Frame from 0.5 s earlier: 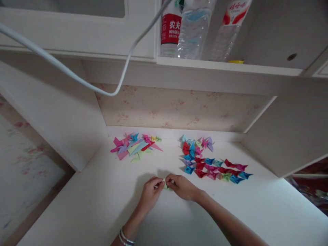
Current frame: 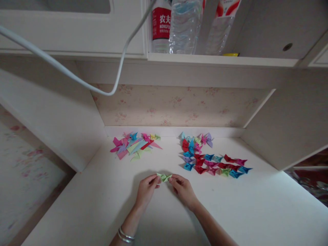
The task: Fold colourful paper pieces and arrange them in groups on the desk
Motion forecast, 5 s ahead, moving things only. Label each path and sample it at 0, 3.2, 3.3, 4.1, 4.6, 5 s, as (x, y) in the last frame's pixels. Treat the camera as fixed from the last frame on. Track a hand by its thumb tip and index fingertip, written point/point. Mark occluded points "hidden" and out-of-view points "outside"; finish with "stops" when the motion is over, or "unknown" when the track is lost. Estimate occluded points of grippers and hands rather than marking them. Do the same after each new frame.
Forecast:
light green paper crane: (165, 178) (248, 176) stops
bright pink paper crane: (146, 138) (146, 138) (146, 138) (146, 138) (150, 138) (153, 143)

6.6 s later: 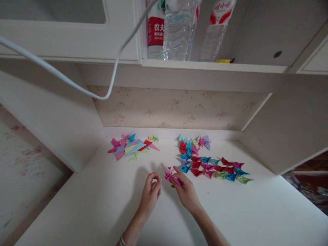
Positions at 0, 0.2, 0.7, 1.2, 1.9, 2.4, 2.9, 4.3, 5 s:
bright pink paper crane: (171, 177) (165, 179) (162, 181) (165, 186) (168, 182) (164, 183) (167, 188) (199, 150) (200, 150)
left hand: (160, 179)/(160, 177) (163, 181)/(163, 175) (159, 180)/(161, 180) (158, 180)/(160, 184) (162, 183)/(165, 186) (164, 186)/(163, 179) (163, 183)/(165, 185) stops
right hand: (172, 180)/(170, 180) (170, 183)/(164, 179) (169, 186)/(162, 183) (173, 186)/(172, 186) (172, 184)/(170, 184) (169, 181)/(167, 183) (171, 180)/(168, 187) (204, 152)/(202, 153) (204, 150)/(203, 150)

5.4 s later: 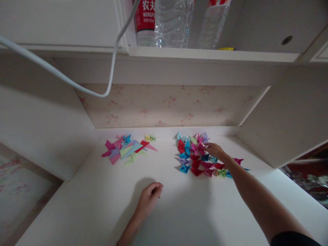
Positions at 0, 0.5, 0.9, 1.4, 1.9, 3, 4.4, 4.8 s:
yellow paper crane: (148, 138) (148, 138) (148, 138) (149, 138) (150, 138) (176, 190) (212, 211) (214, 213)
left hand: (163, 186)/(164, 188) (163, 187)/(164, 189) (154, 160)/(156, 162) (153, 140)/(152, 140) (149, 140)/(149, 141) (167, 191)/(168, 187) (200, 205)/(210, 208) (202, 207)/(210, 209)
right hand: (205, 148)/(204, 145) (199, 173)/(196, 172) (189, 190)/(185, 190) (190, 188)/(185, 187) (190, 188)/(186, 187) (187, 187)/(184, 188) (258, 213)/(253, 210) (258, 213)/(253, 209)

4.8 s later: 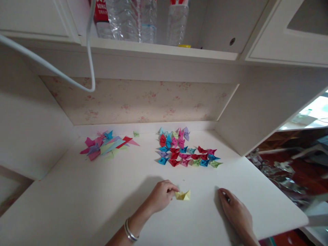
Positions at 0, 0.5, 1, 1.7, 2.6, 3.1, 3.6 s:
yellow paper crane: (183, 196) (179, 194) (179, 193) (178, 189) (176, 186) (174, 182) (184, 180)
left hand: (173, 192)/(180, 193) (170, 190)/(176, 192) (168, 190)/(175, 193) (168, 188)/(174, 190) (167, 187)/(174, 188) (166, 183)/(172, 183) (174, 178)/(181, 180)

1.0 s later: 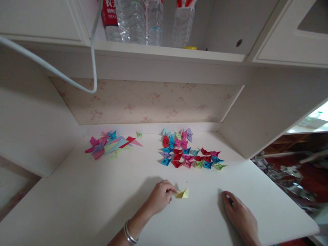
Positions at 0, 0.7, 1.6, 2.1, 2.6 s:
yellow paper crane: (182, 194) (182, 191) (180, 187) (178, 183) (188, 182)
left hand: (171, 192)/(178, 195) (171, 189)/(177, 191) (170, 188)/(177, 189) (169, 184)/(175, 184) (177, 179)/(185, 181)

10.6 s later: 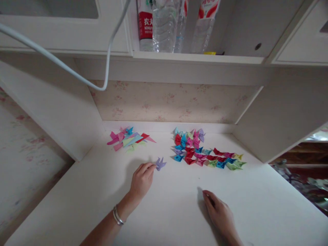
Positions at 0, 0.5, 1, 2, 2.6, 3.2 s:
lavender paper crane: (160, 164) (179, 175) (187, 181) (205, 156) (207, 139) (206, 144)
left hand: (152, 169)/(158, 166) (173, 187)/(181, 183) (185, 187)/(189, 182) (203, 151)/(201, 153) (207, 136)/(205, 136) (205, 139)/(204, 138)
right hand: (204, 196)/(202, 193) (186, 182)/(182, 177) (191, 182)/(186, 182) (215, 182)/(210, 184) (211, 180)/(206, 184) (209, 179)/(205, 184)

